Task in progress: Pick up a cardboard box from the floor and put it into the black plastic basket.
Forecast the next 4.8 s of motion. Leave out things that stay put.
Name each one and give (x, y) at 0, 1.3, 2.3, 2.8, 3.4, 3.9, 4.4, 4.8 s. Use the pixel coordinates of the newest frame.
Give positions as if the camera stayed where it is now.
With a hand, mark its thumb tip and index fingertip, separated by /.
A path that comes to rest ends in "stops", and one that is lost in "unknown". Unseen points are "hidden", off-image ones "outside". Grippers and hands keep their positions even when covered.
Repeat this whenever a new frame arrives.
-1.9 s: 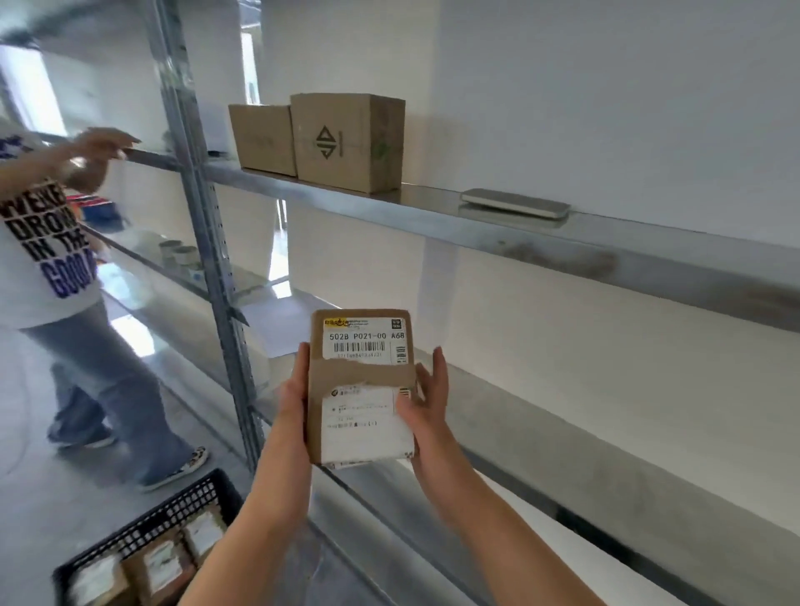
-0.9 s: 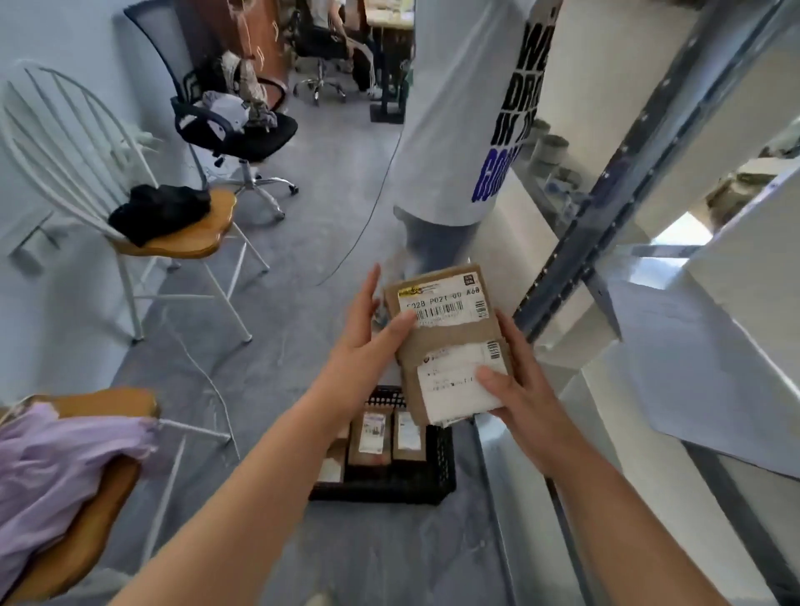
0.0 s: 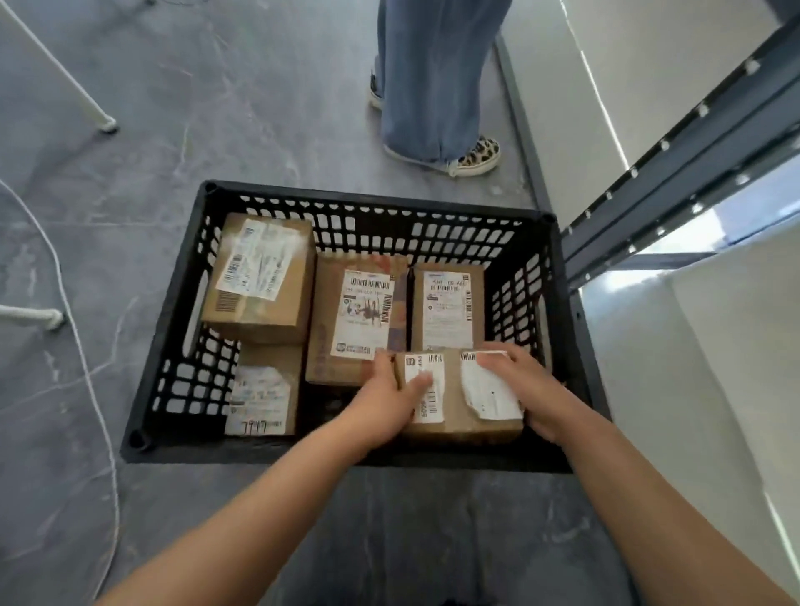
small cardboard box with yellow-marked torn label: (459, 394) (458, 396) (444, 408) (445, 411) (453, 417) (453, 417) (453, 417) hidden
left hand: (428, 371)/(397, 349) (431, 370)/(416, 347) (432, 417)/(411, 375) (431, 416)/(412, 384) (421, 206)/(427, 187) unknown
right hand: (472, 356)/(471, 351) (470, 348)/(494, 354) (459, 370)/(475, 396) (458, 372)/(483, 371) (492, 218)/(479, 188) unknown

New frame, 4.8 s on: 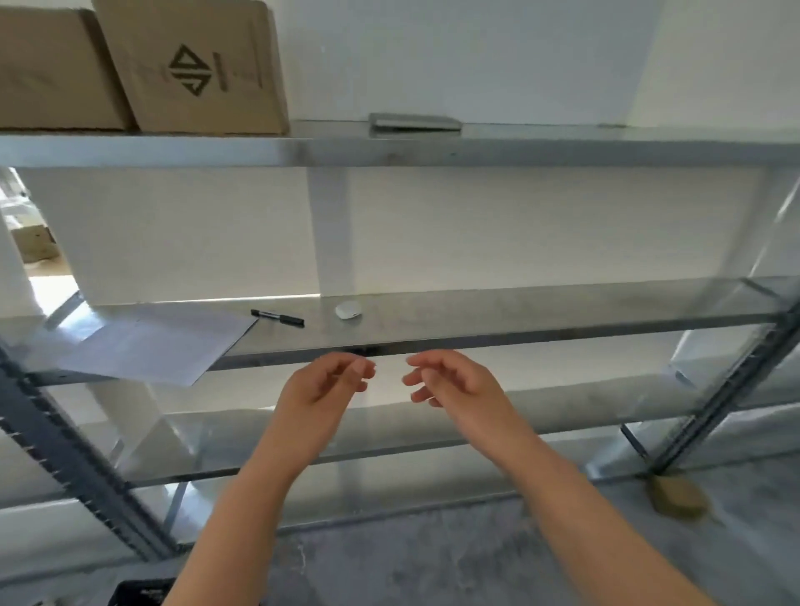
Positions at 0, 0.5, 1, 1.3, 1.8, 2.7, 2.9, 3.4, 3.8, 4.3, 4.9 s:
left hand: (358, 360)/(375, 368) outside outside outside outside outside/(714, 598) (798, 602)/(779, 574) outside outside outside outside
right hand: (423, 367)/(404, 361) outside outside outside outside outside outside outside outside outside outside

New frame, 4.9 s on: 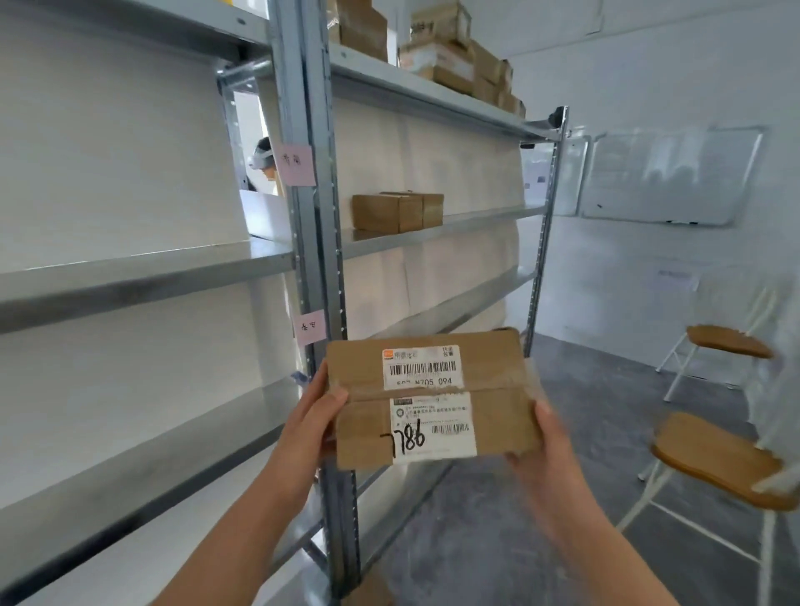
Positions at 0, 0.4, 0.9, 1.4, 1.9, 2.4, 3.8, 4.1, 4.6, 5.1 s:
long cardboard box marked 7786: (432, 397) (292, 425) outside hidden hidden hidden hidden hidden hidden hidden
left hand: (343, 386)/(354, 358) (148, 441)/(203, 401) unknown
right hand: (535, 399)/(508, 372) (400, 397)/(358, 384) outside unknown

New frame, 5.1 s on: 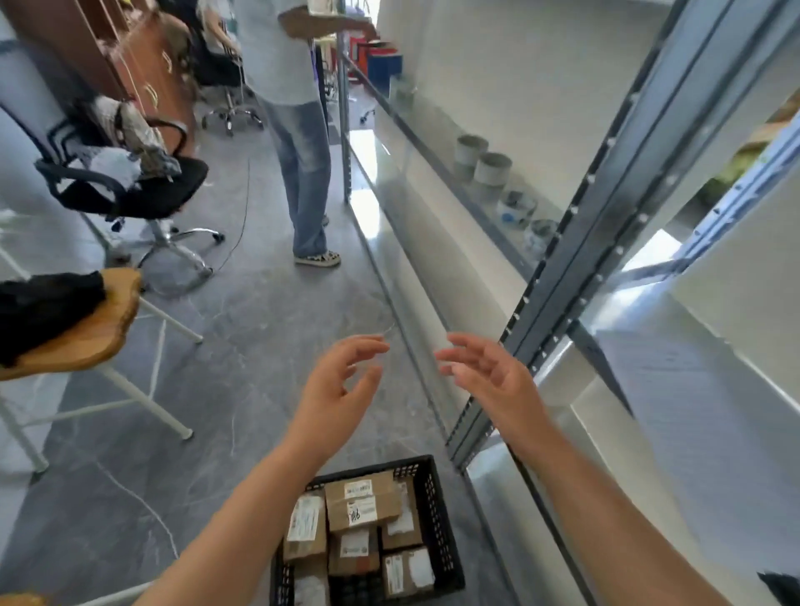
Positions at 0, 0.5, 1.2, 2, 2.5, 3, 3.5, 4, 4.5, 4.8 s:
left hand: (379, 361)/(392, 349) (698, 514)/(791, 515) unknown
right hand: (450, 369)/(444, 340) outside unknown

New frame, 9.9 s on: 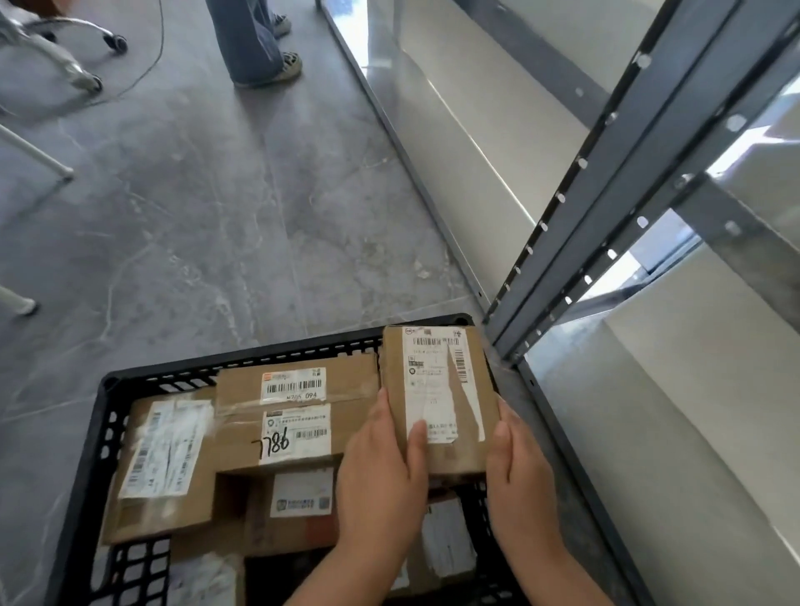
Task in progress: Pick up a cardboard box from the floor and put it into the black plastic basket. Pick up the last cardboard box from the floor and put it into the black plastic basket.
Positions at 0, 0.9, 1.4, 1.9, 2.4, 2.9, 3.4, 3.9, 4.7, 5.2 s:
left hand: (420, 419)/(384, 374) (398, 430)/(372, 384) (333, 324)/(352, 293) unknown
right hand: (499, 423)/(483, 391) (405, 424)/(425, 373) (382, 360)/(365, 321) unknown

